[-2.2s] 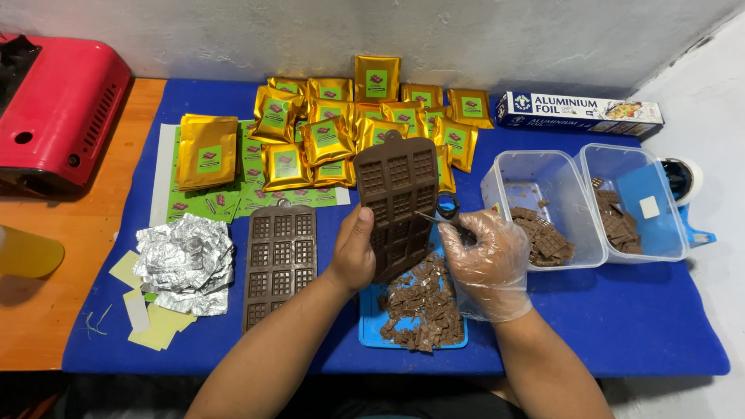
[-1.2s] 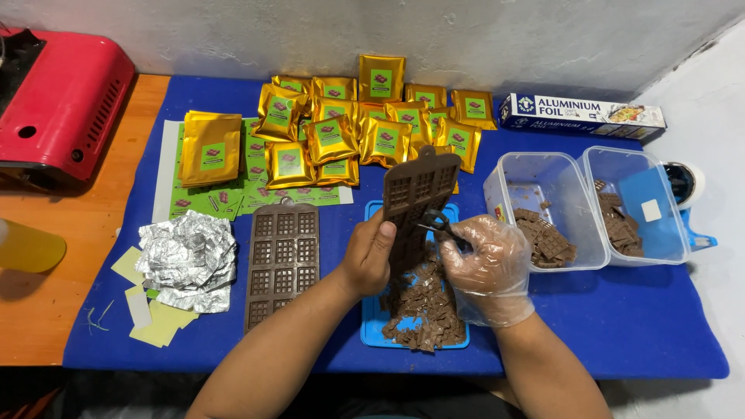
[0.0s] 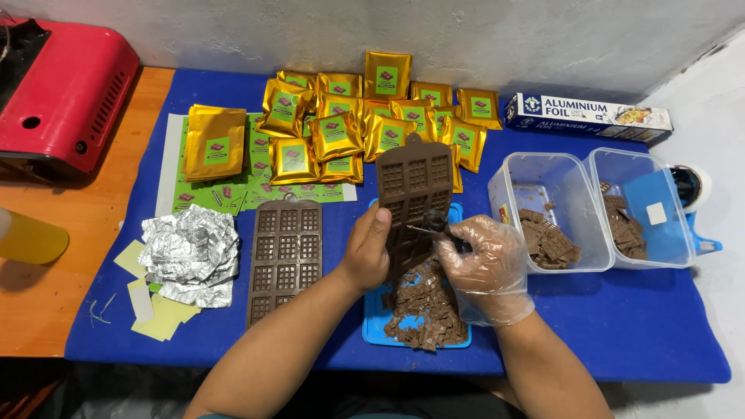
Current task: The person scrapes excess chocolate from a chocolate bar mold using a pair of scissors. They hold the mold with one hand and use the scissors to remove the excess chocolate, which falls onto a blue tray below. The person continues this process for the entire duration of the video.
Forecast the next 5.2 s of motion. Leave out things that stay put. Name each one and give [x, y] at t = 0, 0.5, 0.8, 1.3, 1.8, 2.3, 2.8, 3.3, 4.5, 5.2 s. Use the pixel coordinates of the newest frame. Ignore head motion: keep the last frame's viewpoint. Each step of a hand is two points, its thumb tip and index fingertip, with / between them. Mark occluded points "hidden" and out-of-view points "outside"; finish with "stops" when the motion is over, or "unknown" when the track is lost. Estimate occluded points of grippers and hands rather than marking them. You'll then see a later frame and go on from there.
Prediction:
left hand: [378, 209]/[412, 199] [375, 204]/[408, 190] [374, 209]/[400, 191] [371, 208]/[392, 189] [367, 210]/[386, 192] [372, 208]/[392, 187] [395, 219]/[415, 194] [383, 212]/[408, 191] [385, 211]/[412, 192] [384, 209]/[412, 197]

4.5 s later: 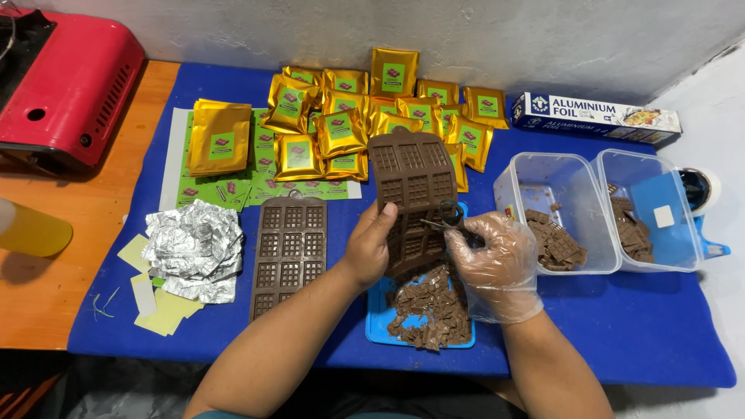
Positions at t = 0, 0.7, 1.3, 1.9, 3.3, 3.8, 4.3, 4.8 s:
brown silicone chocolate mold: [417, 206] [417, 206] [415, 209] [406, 204] [422, 207] [430, 215] stops
black-handled scissors: [453, 227] [453, 224] [461, 222] [455, 227] [466, 220] [458, 224] stops
left hand: [391, 210]/[418, 191] [390, 208]/[419, 196] [383, 204]/[410, 192] [376, 198]/[401, 186] [395, 206]/[424, 200] [412, 219]/[437, 209] stops

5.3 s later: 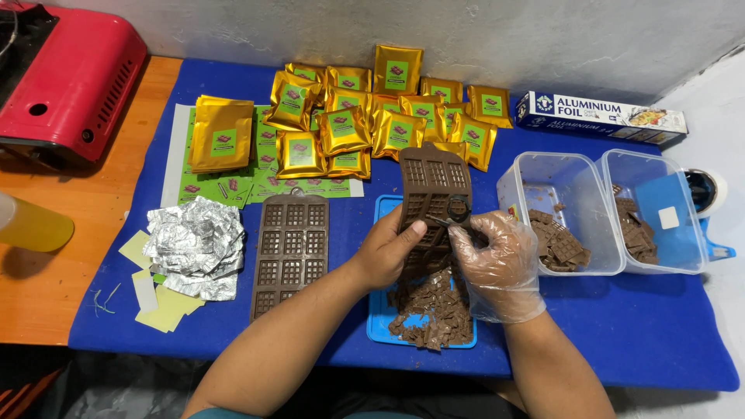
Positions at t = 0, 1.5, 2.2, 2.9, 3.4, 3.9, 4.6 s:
left hand: [419, 221]/[439, 208] [405, 208]/[432, 204] [395, 200]/[424, 200] [399, 205]/[426, 197] stops

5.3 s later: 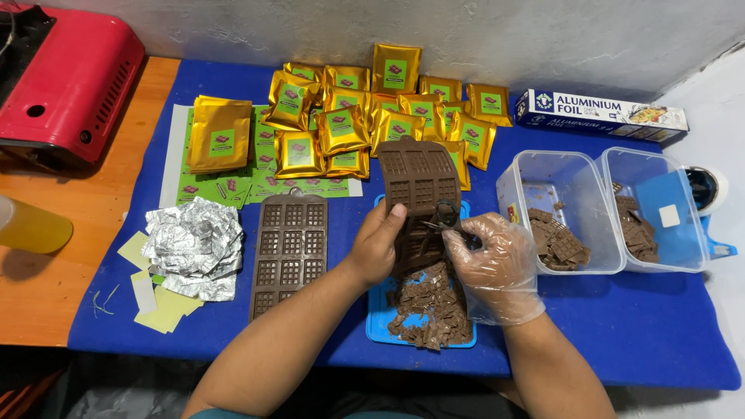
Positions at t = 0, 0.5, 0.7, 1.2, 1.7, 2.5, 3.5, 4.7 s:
left hand: [398, 205]/[424, 195] [424, 225]/[441, 209] [419, 219]/[439, 204] [404, 206]/[431, 201] [398, 203]/[424, 198] [396, 201]/[423, 195] [403, 208]/[425, 201] [398, 200]/[426, 198]
right hand: [445, 226]/[458, 232] [439, 231]/[451, 236] [438, 231]/[451, 236] [446, 227]/[455, 235] [447, 226]/[458, 233] [452, 222]/[464, 230] [475, 226]/[474, 234] [469, 228]/[467, 231]

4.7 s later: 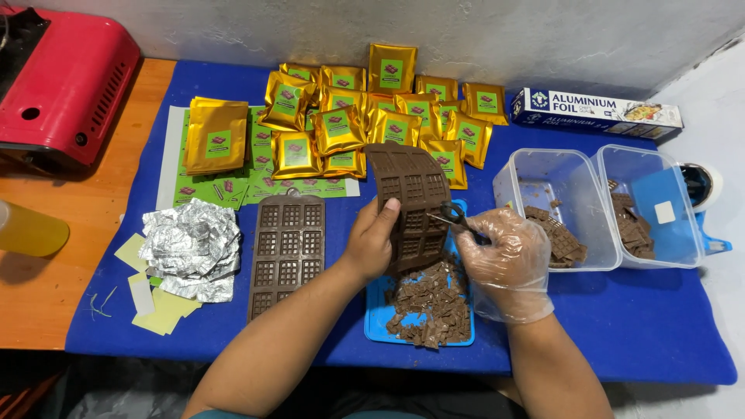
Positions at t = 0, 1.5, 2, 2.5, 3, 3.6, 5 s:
left hand: [394, 199]/[422, 197] [380, 199]/[403, 191] [377, 196]/[401, 186] [388, 205]/[413, 190] [389, 202]/[417, 202] [390, 205]/[416, 198] [391, 198]/[417, 200]
right hand: [466, 227]/[464, 229] [455, 223]/[466, 229] [456, 225]/[467, 231] [460, 225]/[464, 234] [462, 224]/[468, 229] [459, 225]/[466, 230] [450, 228]/[460, 234]

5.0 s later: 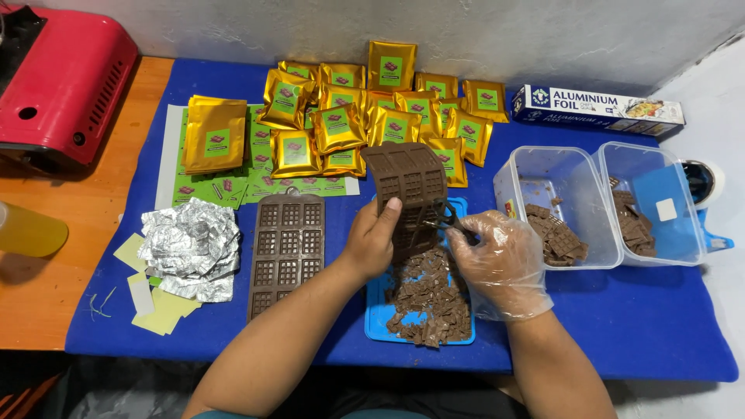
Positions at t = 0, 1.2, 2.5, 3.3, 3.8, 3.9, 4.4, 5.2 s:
brown silicone chocolate mold: [410, 201] [392, 190] [400, 200] [413, 204] [400, 190] [401, 188] [410, 185] [411, 182]
black-handled scissors: [452, 225] [479, 214] [512, 312] [460, 211] [468, 210] [472, 209] stops
left hand: [390, 196]/[416, 198] [369, 187]/[391, 170] [377, 190]/[395, 180] [389, 200]/[417, 189] [363, 192]/[388, 187] [369, 191]/[398, 182] [389, 195]/[421, 183] [390, 196]/[421, 181]
right hand: [450, 226]/[460, 232] [474, 227]/[488, 231] [514, 303]/[516, 315] [468, 224]/[466, 216] [469, 226]/[471, 224] [472, 227]/[474, 226] [484, 205]/[486, 210] [502, 205]/[508, 234]

